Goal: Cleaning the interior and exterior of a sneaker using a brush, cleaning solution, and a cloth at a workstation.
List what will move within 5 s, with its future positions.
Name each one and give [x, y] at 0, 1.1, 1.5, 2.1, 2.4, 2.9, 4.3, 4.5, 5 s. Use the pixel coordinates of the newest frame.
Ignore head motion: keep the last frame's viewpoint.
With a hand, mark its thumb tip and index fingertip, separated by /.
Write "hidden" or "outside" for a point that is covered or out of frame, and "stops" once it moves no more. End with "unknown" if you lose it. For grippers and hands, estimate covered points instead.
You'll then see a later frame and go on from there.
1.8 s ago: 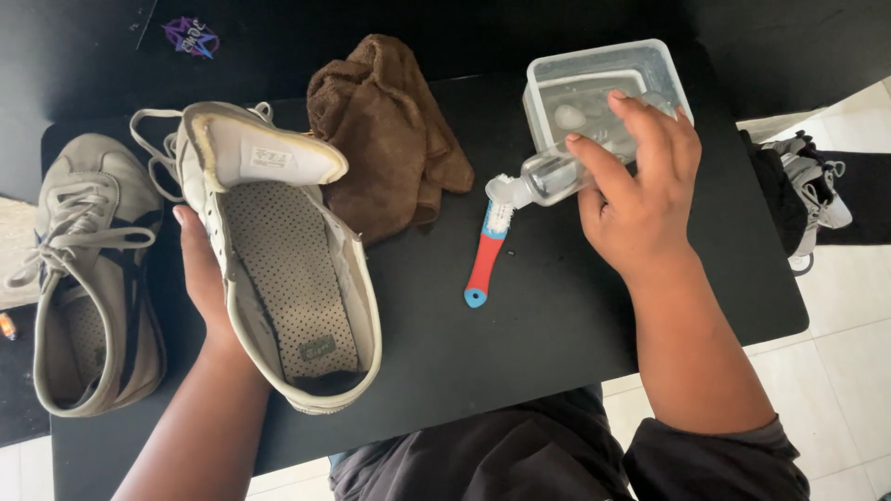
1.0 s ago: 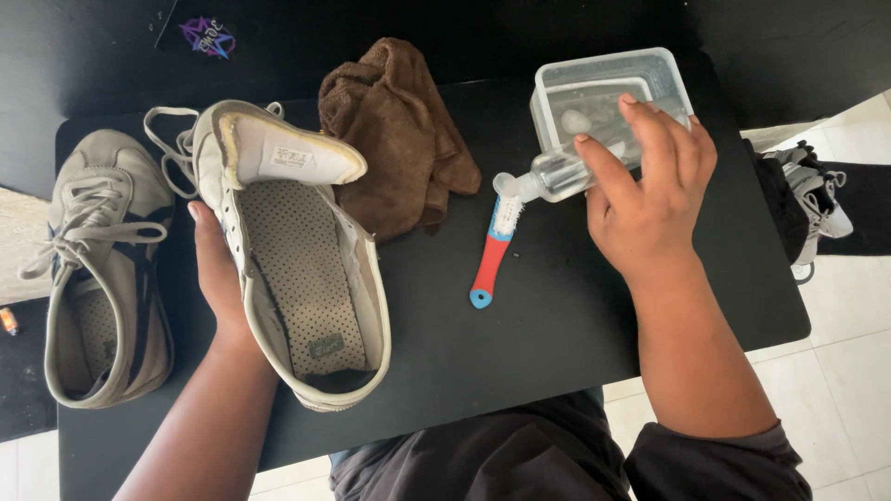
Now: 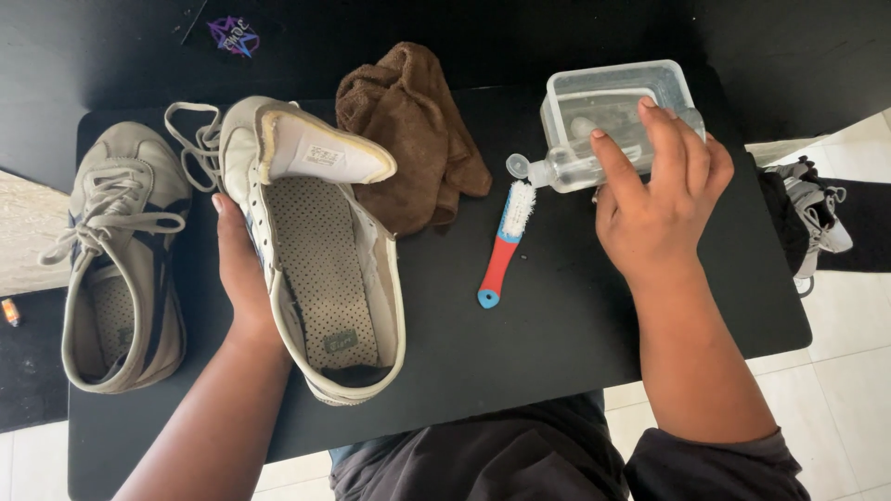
unlaced white sneaker with navy stripes: [310, 248] [312, 246] [327, 247] [327, 250] [327, 254] [331, 253] [331, 264] [329, 265] [334, 258]
clear flip-cap bottle: [613, 154] [655, 143] [822, 146] [788, 173] [780, 179] [812, 174] stops
red and blue scrub brush: [505, 244] [505, 244] [505, 244] [505, 244] [505, 244] [505, 244] [670, 116] [647, 113] [621, 121]
left hand: [221, 201]/[282, 162] [213, 194]/[281, 170] [228, 204]/[289, 170] [223, 201]/[311, 171] [224, 206]/[309, 169] [239, 204]/[311, 168] [221, 187]/[328, 188] [225, 186]/[328, 189] [245, 196]/[320, 173]
right hand: [637, 158]/[595, 137] [645, 163]/[685, 111] [777, 162]/[849, 139] [763, 184]/[812, 164] [758, 191]/[808, 170] [668, 244]/[678, 237] [685, 151]/[689, 120] [671, 134]/[663, 104] [628, 129]/[621, 121]

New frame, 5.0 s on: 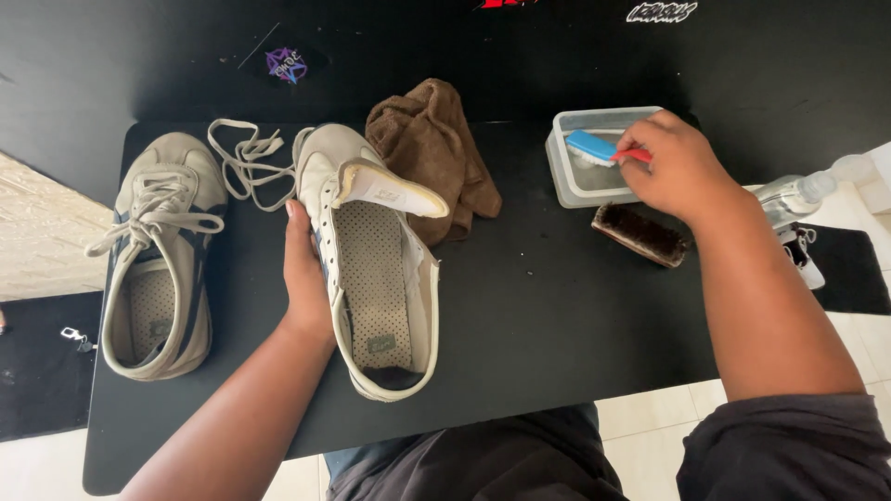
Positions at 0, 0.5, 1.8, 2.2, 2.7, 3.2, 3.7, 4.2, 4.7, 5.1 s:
unlaced white sneaker with navy stripes: [366, 259] [369, 258] [368, 254] [370, 254] [370, 254] [367, 254] [362, 253] [368, 247] [355, 245] [347, 250]
red and blue scrub brush: [620, 154] [616, 158] [694, 128] [697, 126] [678, 136] [707, 136] [695, 149] [655, 163] [509, 295] [367, 327]
left hand: [295, 198]/[358, 183] [300, 202]/[358, 182] [294, 201]/[355, 175] [296, 200]/[355, 176] [295, 201]/[356, 174] [294, 201]/[356, 179] [315, 191]/[372, 173] [303, 208]/[394, 186] [262, 209]/[320, 180] [252, 216]/[319, 179]
right hand: [626, 162]/[620, 154] [630, 164]/[614, 160] [704, 156]/[683, 148] [697, 165]/[671, 143] [700, 155]/[675, 134] [705, 166]/[683, 143] [716, 160]/[705, 143] [679, 172]/[660, 162] [537, 320]/[535, 302] [372, 360]/[369, 355]

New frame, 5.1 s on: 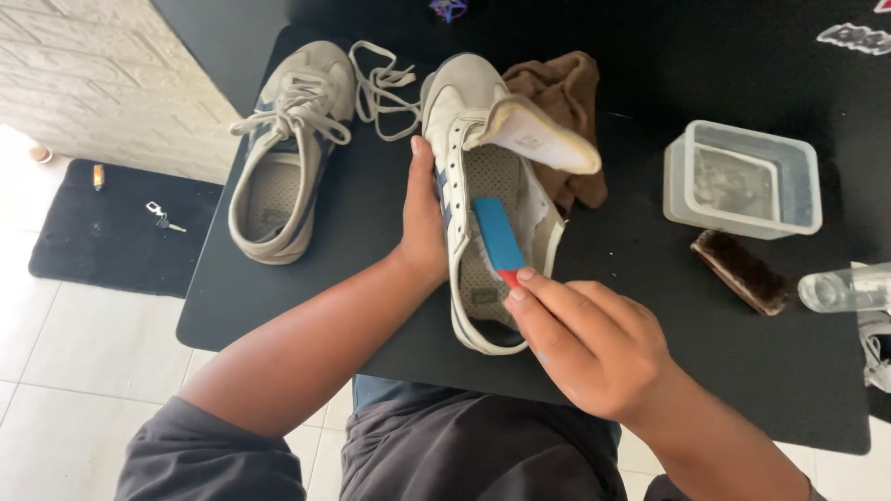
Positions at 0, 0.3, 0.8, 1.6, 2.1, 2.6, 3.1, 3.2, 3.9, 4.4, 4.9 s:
unlaced white sneaker with navy stripes: [487, 202] [501, 197] [502, 184] [496, 199] [502, 200] [498, 197] [500, 197] [493, 193] [492, 194] [495, 197] [500, 198]
red and blue scrub brush: [510, 274] [507, 275] [487, 285] [493, 241] [491, 250] [494, 312] [511, 297] [500, 287] [501, 254] [512, 237] [509, 310]
left hand: [420, 140]/[488, 127] [427, 135]/[489, 125] [431, 124]/[485, 125] [439, 129]/[492, 135] stops
right hand: [509, 305]/[514, 299] [519, 319]/[513, 291] [488, 349]/[493, 310] [492, 340]/[493, 287] [487, 358]/[488, 302] [497, 403]/[492, 336] [508, 389]/[504, 334] [499, 373]/[497, 314] [493, 376]/[493, 305] [499, 350]/[502, 293] [517, 377]/[515, 327]

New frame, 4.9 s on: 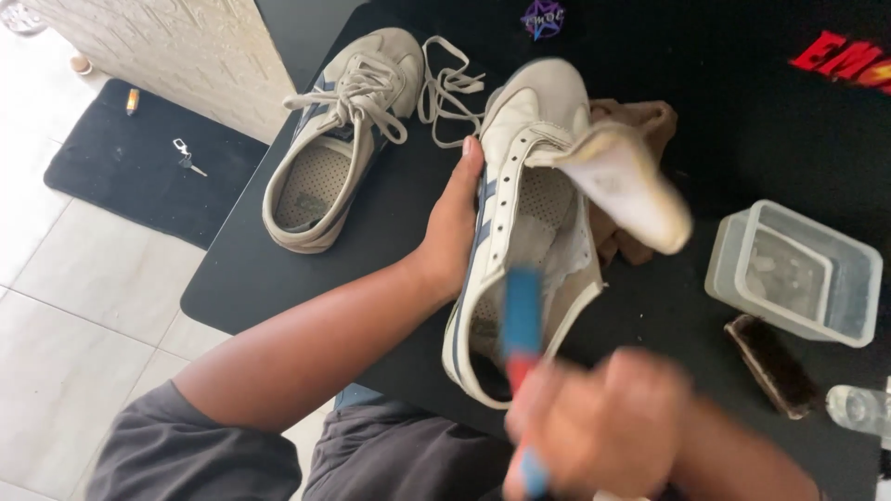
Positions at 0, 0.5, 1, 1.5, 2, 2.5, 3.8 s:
red and blue scrub brush: [522, 369] [519, 388] [526, 336] [538, 279] [539, 279] [517, 342] [522, 302]
left hand: [470, 144]/[531, 152] [468, 141]/[528, 146] [472, 144]/[530, 150] [475, 145]/[537, 155] [481, 148]/[538, 158] [484, 147]/[536, 148] [486, 150]/[541, 173]
right hand: [520, 449]/[525, 390] [519, 432]/[517, 399] [501, 429]/[504, 382] [512, 366]/[546, 311] [505, 389]/[516, 324] [507, 444]/[537, 360] [499, 448]/[537, 340]

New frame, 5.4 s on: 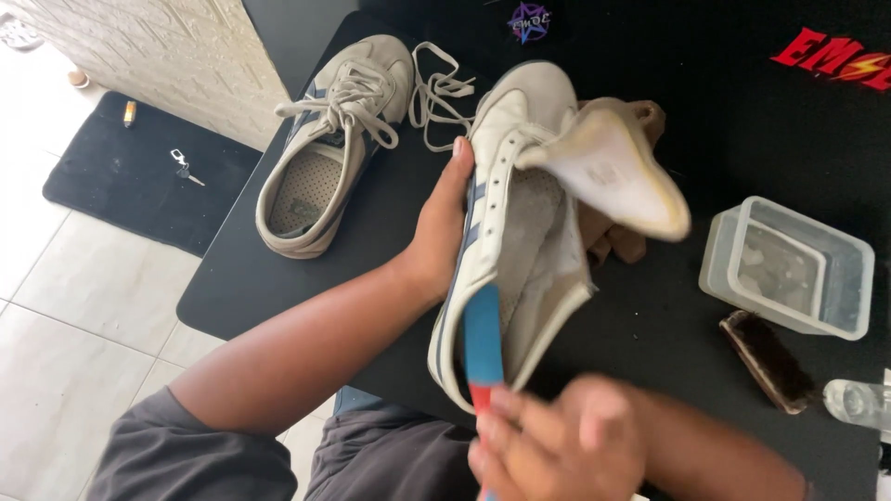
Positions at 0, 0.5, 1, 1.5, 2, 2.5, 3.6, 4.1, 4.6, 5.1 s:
red and blue scrub brush: [486, 394] [490, 360] [504, 308] [513, 303] [494, 367] [496, 366] [524, 289] [511, 319] [483, 362] [493, 322]
left hand: [467, 144]/[527, 146] [469, 147]/[528, 158] [467, 147]/[529, 170] [461, 145]/[525, 154] [457, 140]/[524, 146] [462, 141]/[531, 151] [468, 144]/[532, 159] [469, 144]/[536, 157] [460, 139]/[524, 146] [463, 144]/[513, 167]
right hand: [506, 482]/[491, 429] [520, 434]/[503, 387] [499, 423]/[493, 367] [482, 433]/[498, 364] [493, 473]/[489, 399] [479, 459]/[493, 384] [488, 398]/[502, 327] [499, 444]/[513, 366] [505, 480]/[487, 414] [487, 448]/[486, 368]

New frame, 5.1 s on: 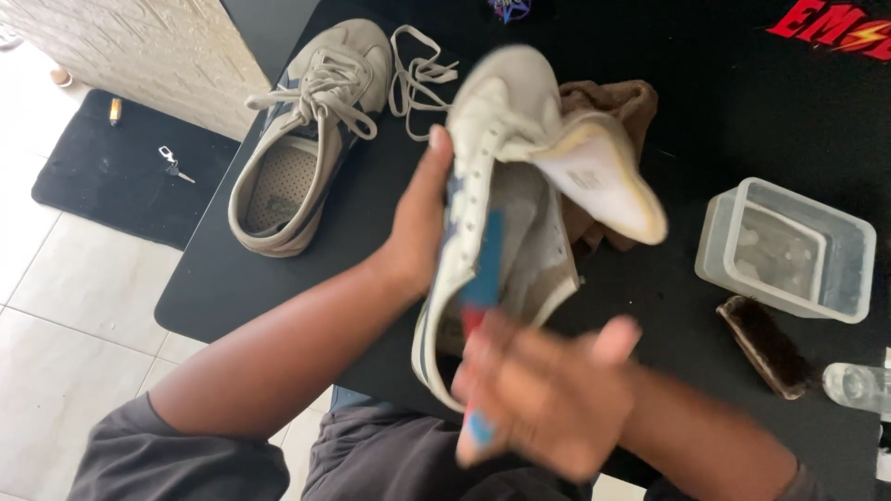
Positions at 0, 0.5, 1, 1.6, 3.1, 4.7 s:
unlaced white sneaker with navy stripes: [494, 225] [494, 232] [476, 208] [479, 217] [475, 206] [490, 225]
red and blue scrub brush: [477, 319] [491, 283] [472, 300] [478, 328] [484, 317] [488, 292]
left hand: [442, 134]/[496, 157] [442, 135]/[500, 174] [420, 125]/[479, 127] [417, 126]/[485, 126] [415, 118]/[492, 125] [437, 130]/[510, 131]
right hand: [472, 449]/[470, 367] [530, 370]/[489, 334] [467, 432]/[459, 369] [470, 451]/[460, 384] [475, 398]/[475, 367] [522, 390]/[486, 361]

